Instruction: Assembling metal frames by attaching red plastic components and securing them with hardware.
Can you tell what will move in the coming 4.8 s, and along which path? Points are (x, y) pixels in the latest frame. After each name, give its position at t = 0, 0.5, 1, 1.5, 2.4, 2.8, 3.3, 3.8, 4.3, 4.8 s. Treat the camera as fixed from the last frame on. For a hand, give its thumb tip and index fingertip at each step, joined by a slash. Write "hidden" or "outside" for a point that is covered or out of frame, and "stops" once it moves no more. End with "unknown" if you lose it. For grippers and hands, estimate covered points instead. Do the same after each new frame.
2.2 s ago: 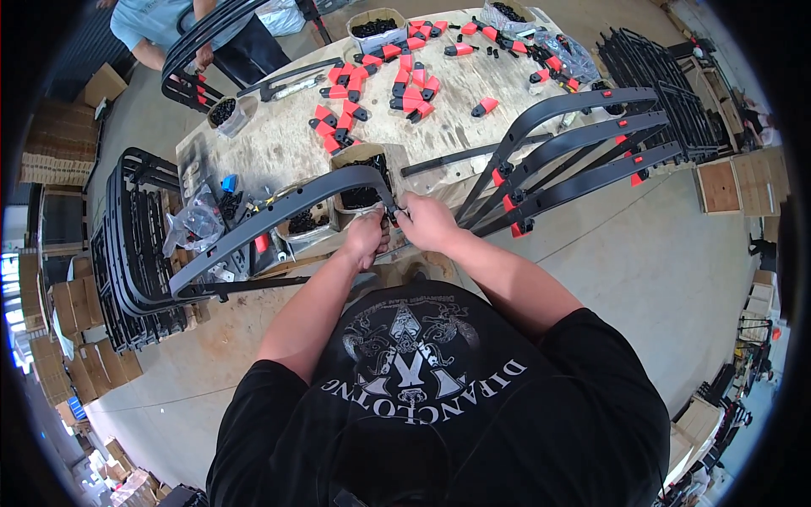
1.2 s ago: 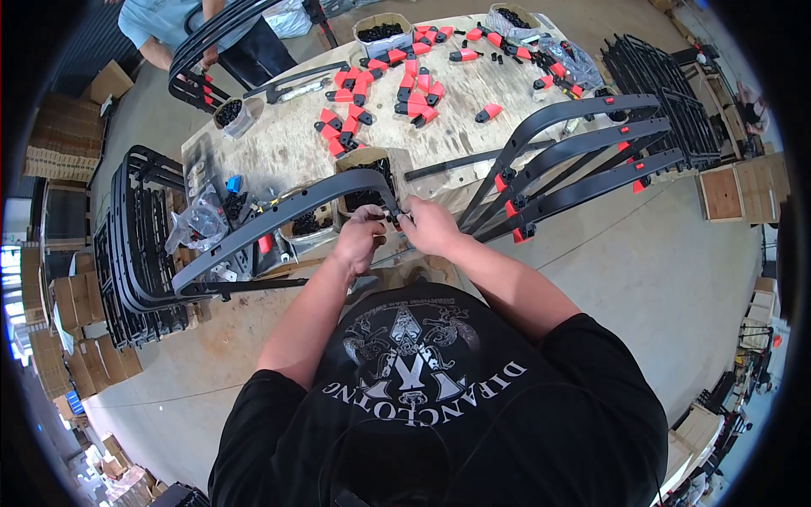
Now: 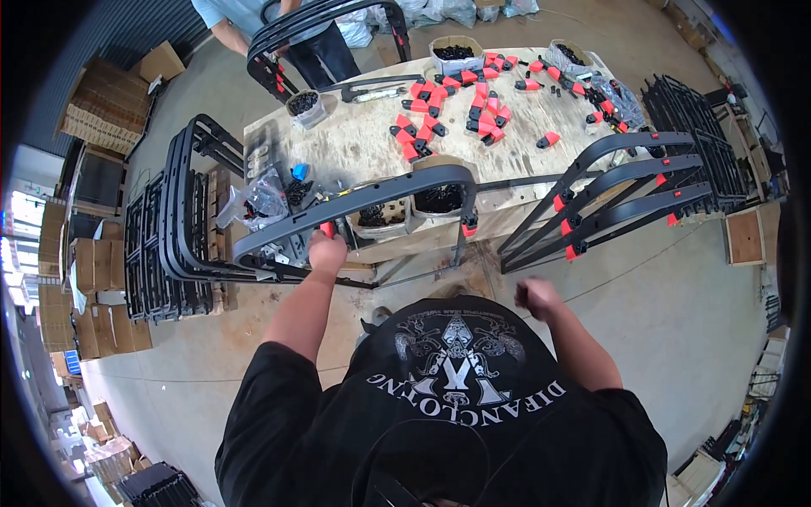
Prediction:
red and black plastic latch: (328, 229) (333, 249) (299, 289) (296, 291) (295, 286) (291, 286) (295, 285) (298, 279) (288, 280) (288, 280)
small black bolt: hidden hidden (293, 297) (281, 298) (280, 280) (282, 278) (284, 278) (281, 278) hidden hidden
left hand: (338, 232)/(329, 235) (344, 250)/(341, 246) (300, 306)/(292, 287) (275, 290)/(281, 291) (274, 272)/(279, 275) (274, 275)/(279, 278) (279, 271)/(283, 277) (276, 283)/(281, 281) (297, 307)/(292, 296) (291, 302)/(288, 293)
right hand: (518, 283)/(519, 286) (399, 275)/(395, 285) (314, 266)/(297, 277) (297, 280)/(295, 290) (297, 297)/(298, 288) (293, 296)/(294, 289) (296, 295)/(299, 289) (306, 282)/(309, 286) (296, 274)/(289, 289) (297, 291)/(298, 295)

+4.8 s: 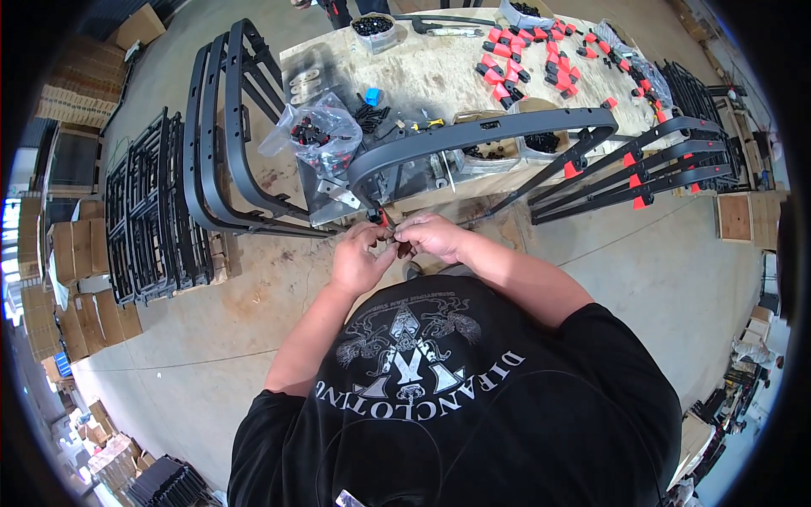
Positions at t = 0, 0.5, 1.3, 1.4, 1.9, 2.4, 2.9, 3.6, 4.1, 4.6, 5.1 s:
steel ratchet wrench: (437, 171) (437, 171) (437, 171) (437, 171) (437, 171) (437, 171) (437, 171) (435, 164) (433, 160) (451, 229) (493, 225)
yellow and black T-handle hex key: (430, 125) (430, 125) (430, 125) (430, 125) (430, 125) (430, 125) (430, 125) (430, 125) (429, 159) (426, 209) (361, 254)
left hand: (390, 247)/(385, 235) (388, 248)/(383, 236) (372, 219)/(364, 228) (371, 219)/(363, 228) (371, 220)/(363, 226) (370, 219)/(362, 227) (370, 219)/(362, 228) (370, 218)/(362, 228) (369, 218)/(362, 224) (404, 225)/(402, 209) (360, 251)/(353, 243)
right hand: (396, 233)/(392, 238) (390, 239)/(390, 243) (382, 209)/(383, 217) (381, 204)/(387, 220) (381, 204)/(385, 221) (380, 202)/(382, 216) (380, 205)/(380, 211) (431, 171)/(443, 151) (426, 172)/(432, 176) (452, 251)/(463, 251) (495, 242)/(494, 226)

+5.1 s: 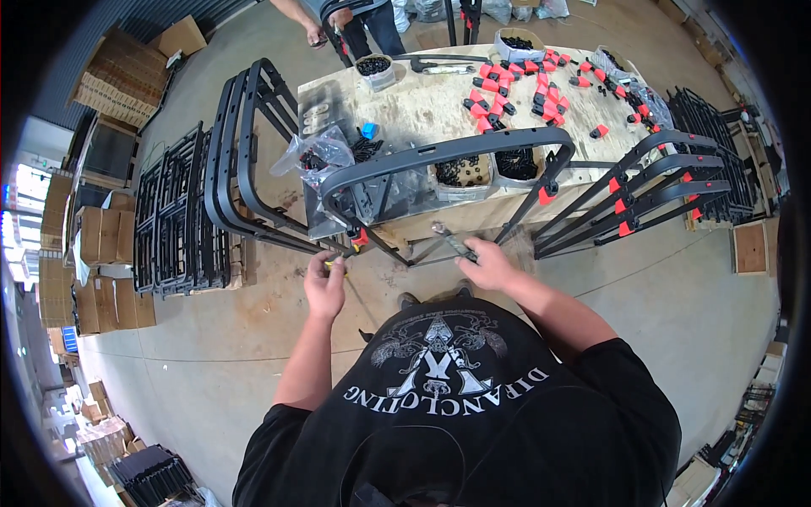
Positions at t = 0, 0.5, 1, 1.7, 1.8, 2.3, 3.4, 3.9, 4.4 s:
steel ratchet wrench: (456, 245) (463, 254) (454, 267) (376, 241) (370, 246) (363, 261) (377, 257) (367, 260) (370, 262)
yellow and black T-handle hex key: (335, 261) (329, 241) (331, 240) (333, 237) (330, 237) (327, 241) (336, 236) (326, 241) (330, 240)
left hand: (338, 260)/(333, 254) (330, 234)/(329, 234) (340, 235)/(333, 232) (343, 229)/(343, 232) stops
right hand: (460, 262)/(462, 248) (457, 265)/(459, 261) (451, 277)/(457, 277) (381, 248)/(386, 239) (376, 253)/(383, 238) (359, 250)/(364, 252) (371, 247)/(377, 246) (360, 252)/(364, 259) (362, 258)/(367, 263)

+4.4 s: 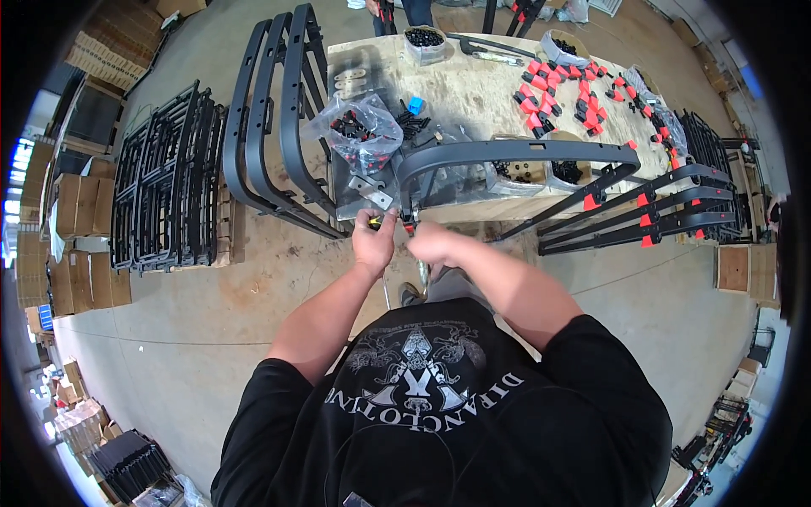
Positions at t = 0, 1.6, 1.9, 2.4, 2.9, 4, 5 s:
steel ratchet wrench: (421, 251) (425, 233) (421, 248) (423, 245) (418, 247) (530, 242) (565, 216)
yellow and black T-handle hex key: (378, 222) (381, 219) (376, 221) (377, 219) (376, 221) (397, 242) (606, 202)
left hand: (392, 211)/(380, 218) (393, 211)/(381, 216) (392, 209)/(378, 213) (388, 219)/(371, 217) (397, 238)/(388, 241) (397, 250)/(401, 252) (575, 211)/(569, 206)
right hand: (409, 245)/(412, 250) (417, 248)/(425, 247) (408, 253)/(416, 249) (410, 268)/(428, 244) (407, 270)/(428, 247) (522, 251)/(520, 248) (607, 201)/(601, 204)

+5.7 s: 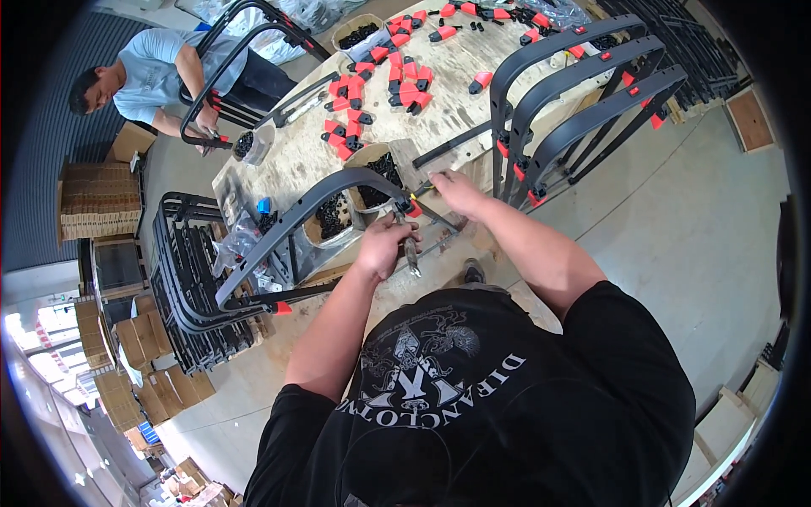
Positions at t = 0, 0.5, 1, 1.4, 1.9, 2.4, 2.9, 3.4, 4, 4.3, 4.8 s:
steel ratchet wrench: (408, 243) (408, 238) (418, 244) (427, 244) (421, 238) (419, 242) (420, 238) (420, 245) (424, 240) (419, 235) (371, 249)
left hand: (406, 224)/(410, 221) (409, 224)/(411, 229) (424, 236)/(425, 237) (426, 233)/(424, 235) (419, 227)/(421, 235) (419, 238)/(416, 241) (426, 229)/(427, 234) (421, 227)/(421, 236) (429, 230)/(418, 233) (428, 229)/(411, 225) (388, 251)/(386, 254)
right hand: (430, 169)/(432, 184) (424, 176)/(428, 189) (415, 191)/(438, 188) (417, 189)/(438, 187) (418, 190)/(440, 189) (415, 190)/(437, 186) (420, 189)/(443, 187) (418, 190)/(442, 185) (434, 213)/(443, 204) (442, 232)/(460, 213) (419, 202)/(425, 173)

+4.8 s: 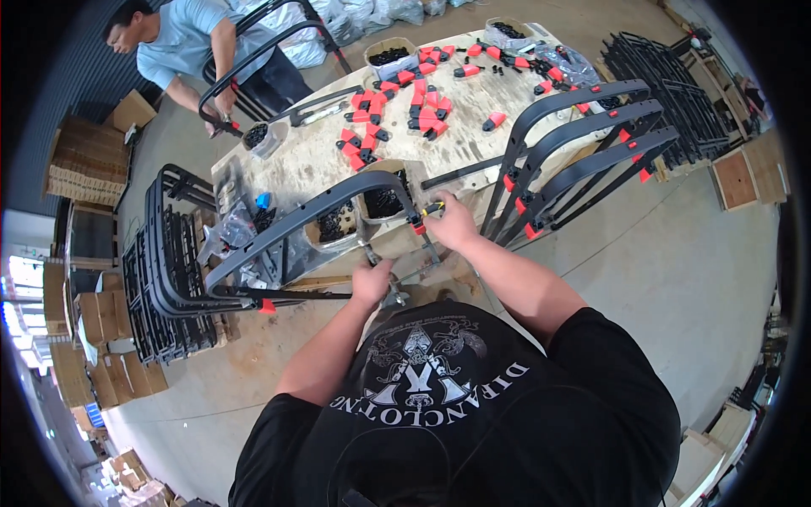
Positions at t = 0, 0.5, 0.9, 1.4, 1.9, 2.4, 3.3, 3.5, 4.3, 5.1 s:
black U-shaped metal frame: (302, 217) (302, 217) (302, 217) (302, 217) (310, 225) (325, 231) (313, 235) (304, 234) (296, 245) (319, 242)
red and black plastic latch: (418, 227) (418, 227) (418, 227) (418, 227) (417, 224) (423, 221) (408, 232) (400, 229) (394, 220) (419, 227)
steel ratchet wrench: (373, 257) (308, 257) (304, 242) stops
yellow and black T-handle hex key: (433, 208) (474, 237) (364, 288) (302, 210) stops
left hand: (388, 262)/(385, 265) (321, 263)/(312, 256) (316, 299)/(308, 291) (284, 346)/(285, 344) (277, 296)/(270, 295) (280, 301)/(277, 304) (275, 306)/(275, 308) (272, 307)/(269, 310) (285, 309)/(280, 308) (286, 302)/(282, 296)
right hand: (427, 219)/(436, 194) (456, 250)/(462, 234) (358, 303)/(358, 298) (326, 278)/(332, 274) (426, 233)/(450, 226) (424, 230)/(443, 218) (421, 227)/(422, 230) (424, 219)/(422, 227) (417, 226)/(433, 237) (422, 234)/(439, 231)

